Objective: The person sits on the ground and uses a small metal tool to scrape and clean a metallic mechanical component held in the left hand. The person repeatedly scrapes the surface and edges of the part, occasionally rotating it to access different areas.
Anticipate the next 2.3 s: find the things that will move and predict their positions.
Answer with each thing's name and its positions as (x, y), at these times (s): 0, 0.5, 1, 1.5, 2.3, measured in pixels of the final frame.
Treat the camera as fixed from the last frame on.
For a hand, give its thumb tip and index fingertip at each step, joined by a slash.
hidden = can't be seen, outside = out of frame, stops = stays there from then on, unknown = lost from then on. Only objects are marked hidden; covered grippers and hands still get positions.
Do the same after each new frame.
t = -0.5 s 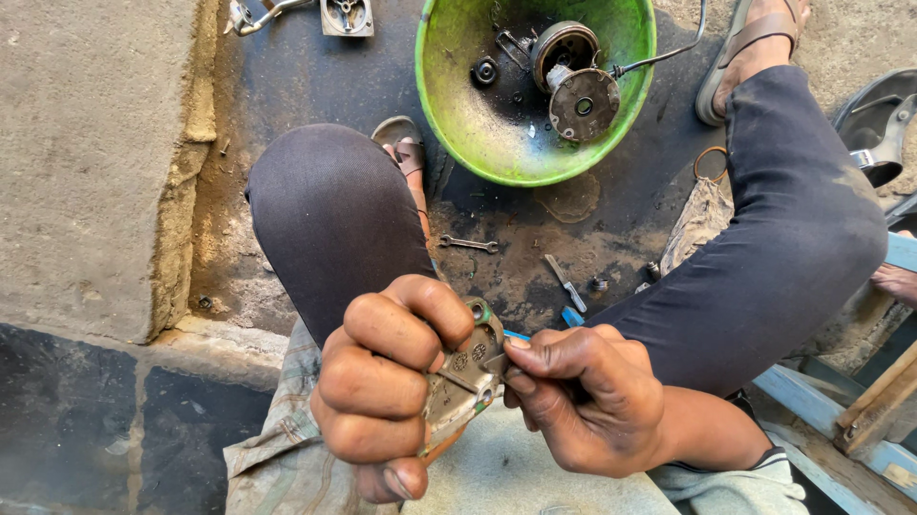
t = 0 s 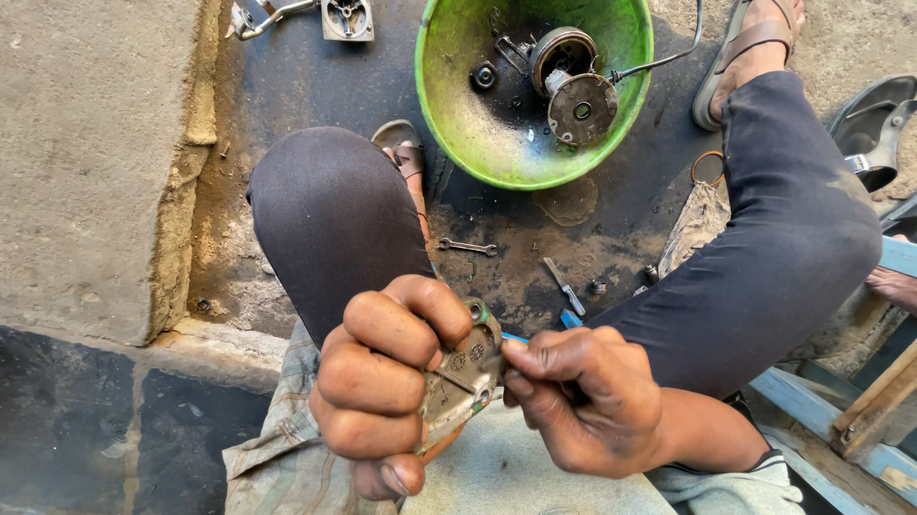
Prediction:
left hand: (410, 487)/(428, 433) (410, 481)/(424, 426) (415, 479)/(428, 424) (407, 485)/(426, 428) (445, 491)/(444, 426)
right hand: (515, 372)/(521, 362) (513, 374)/(515, 365) (508, 380)/(514, 369) (506, 376)/(511, 363) (510, 394)/(516, 373)

